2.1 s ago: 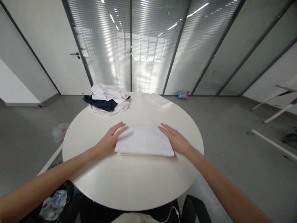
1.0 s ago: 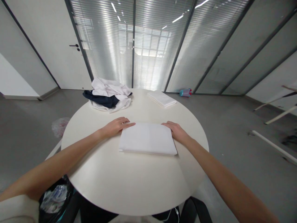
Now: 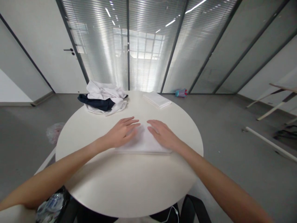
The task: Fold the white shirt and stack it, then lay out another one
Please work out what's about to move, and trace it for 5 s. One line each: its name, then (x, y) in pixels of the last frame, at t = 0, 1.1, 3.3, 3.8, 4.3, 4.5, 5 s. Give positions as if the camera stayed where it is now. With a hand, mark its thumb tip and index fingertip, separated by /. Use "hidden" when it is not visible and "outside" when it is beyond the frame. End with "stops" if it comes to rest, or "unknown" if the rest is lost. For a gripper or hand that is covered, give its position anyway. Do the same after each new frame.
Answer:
folded white shirt: (143, 140) (144, 140) hidden hidden hidden (175, 103) (175, 103)
flat folded white garment: (157, 100) (157, 100) (157, 100) (162, 104) (168, 108) (171, 110) (169, 112)
left hand: (135, 131)/(140, 126) (126, 134)/(123, 124) (130, 121)/(131, 123) (131, 122)/(132, 124) (132, 124)/(132, 125) (132, 125)/(132, 125) (130, 122)/(131, 124)
right hand: (151, 127)/(147, 121) (158, 130)/(162, 127) unknown

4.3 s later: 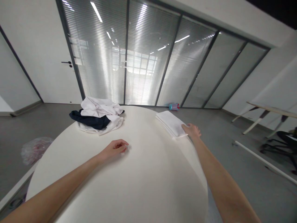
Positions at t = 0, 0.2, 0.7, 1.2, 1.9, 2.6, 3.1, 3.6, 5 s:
white button-up shirt: (101, 108) (101, 108) (101, 108) (99, 107) (143, 61) (131, 137) (128, 144) (140, 159) (135, 159)
left hand: (128, 147)/(128, 147) (128, 148)/(128, 147) (127, 145)/(127, 146) (99, 132)/(100, 121) (109, 131)/(99, 115) (97, 136)/(93, 128) (39, 134)/(27, 127) (116, 161)/(119, 145) (75, 153)/(63, 150)

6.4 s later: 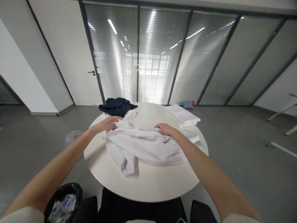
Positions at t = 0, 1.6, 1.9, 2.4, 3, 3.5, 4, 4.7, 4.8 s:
white button-up shirt: (146, 145) (131, 114) (144, 119) (141, 113) (148, 136) (145, 156) (145, 155) (146, 148) (146, 149)
left hand: (117, 127)/(122, 119) (100, 97)/(99, 91) (105, 98)/(108, 96) unknown
right hand: (157, 132)/(155, 129) (159, 105)/(161, 95) (162, 105)/(182, 86) (175, 99)/(194, 81) (170, 90)/(177, 86) (154, 121)/(156, 117) (146, 122)/(148, 117) (149, 120)/(151, 119) (149, 120)/(151, 118)

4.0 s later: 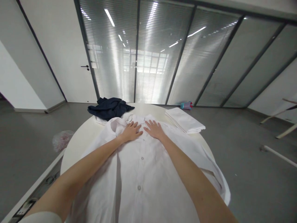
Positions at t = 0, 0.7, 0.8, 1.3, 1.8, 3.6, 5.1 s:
white button-up shirt: (141, 168) (143, 160) (143, 160) (143, 159) (142, 162) (143, 165) (143, 162)
right hand: (143, 128)/(145, 122) (147, 126)/(149, 124) (147, 126)/(149, 123) (149, 126)/(150, 123) (151, 126)/(151, 123) (156, 137)/(155, 131) (225, 122)/(221, 128)

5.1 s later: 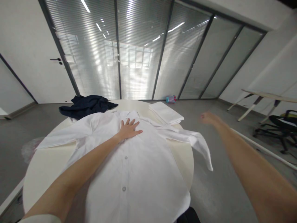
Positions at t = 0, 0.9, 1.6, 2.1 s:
left hand: (142, 131)/(139, 122) (123, 131)/(120, 124) (130, 129)/(130, 122) (130, 129)/(130, 122)
right hand: (198, 111)/(195, 117) (136, 119)/(142, 116) (139, 119)/(143, 116) (171, 125)/(172, 125)

